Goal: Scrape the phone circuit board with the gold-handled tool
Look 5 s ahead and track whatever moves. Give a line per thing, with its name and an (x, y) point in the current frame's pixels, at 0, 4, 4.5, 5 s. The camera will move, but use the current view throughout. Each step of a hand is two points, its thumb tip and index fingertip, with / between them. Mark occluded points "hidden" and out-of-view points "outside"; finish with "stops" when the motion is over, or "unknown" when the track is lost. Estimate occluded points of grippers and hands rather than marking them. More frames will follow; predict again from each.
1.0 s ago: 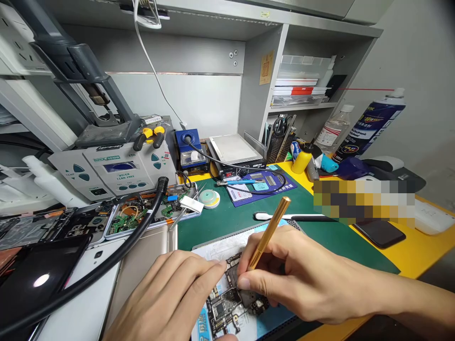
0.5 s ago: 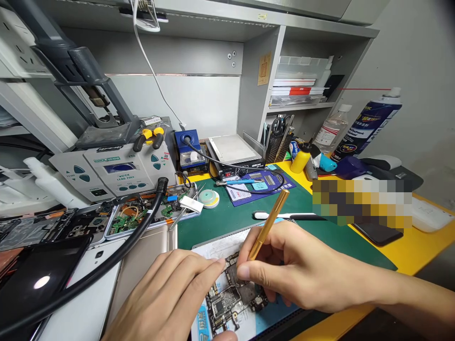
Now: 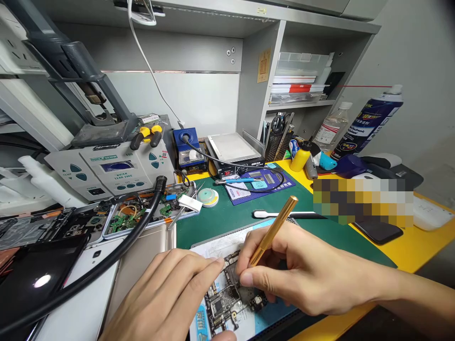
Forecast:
gold-handled scraping knife: (270, 237) (268, 220) (269, 214) (275, 213)
right hand: (240, 295)/(244, 283) (247, 258)/(251, 256) (251, 257)/(251, 249) (252, 256)/(248, 246)

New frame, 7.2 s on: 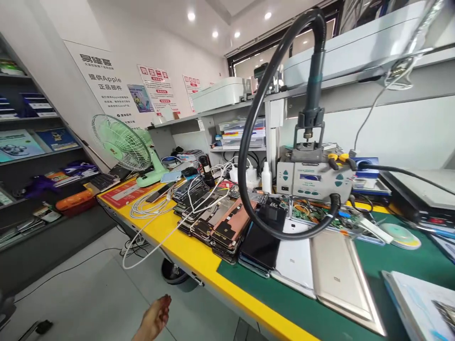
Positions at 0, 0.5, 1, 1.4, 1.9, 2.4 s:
phone circuit board: (448, 317) (448, 317) (448, 317) (448, 317) outside (435, 260)
left hand: (173, 288)/(172, 290) (168, 250)/(166, 252) (270, 265)/(267, 261) outside outside outside/(438, 233)

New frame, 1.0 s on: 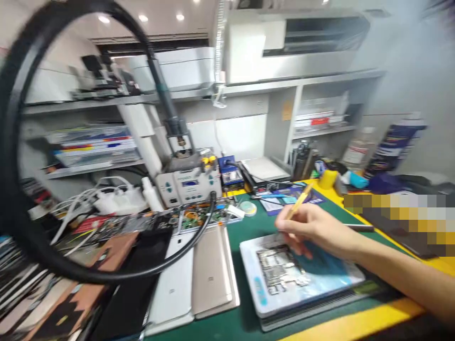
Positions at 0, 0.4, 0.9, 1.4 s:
gold-handled scraping knife: (296, 207) (320, 206) (349, 183) (340, 185)
phone circuit board: (282, 267) (282, 267) (264, 218) (258, 220)
left hand: (175, 295)/(174, 289) (274, 300)/(267, 251) (269, 227)/(256, 197) (261, 230)/(250, 205)
right hand: (281, 225)/(288, 235) (302, 222)/(302, 228) (318, 187)/(316, 198) (311, 189)/(310, 197)

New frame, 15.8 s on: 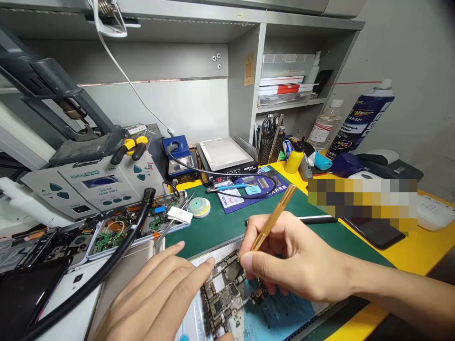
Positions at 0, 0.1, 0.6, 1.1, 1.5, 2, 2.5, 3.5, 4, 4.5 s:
gold-handled scraping knife: (269, 225) (267, 226) (264, 224) (274, 228) (276, 228) (280, 221) (274, 223) stops
left hand: (210, 308)/(216, 269) (213, 314)/(215, 271) (223, 330)/(220, 273) outside outside outside outside outside outside outside
right hand: (239, 282)/(252, 266) (239, 275)/(253, 262) (247, 244)/(250, 251) (250, 245)/(255, 252) (251, 241)/(263, 252) (253, 237)/(254, 244) (251, 232)/(255, 245) (253, 233)/(256, 245) (252, 231)/(260, 247) (252, 229)/(263, 247)

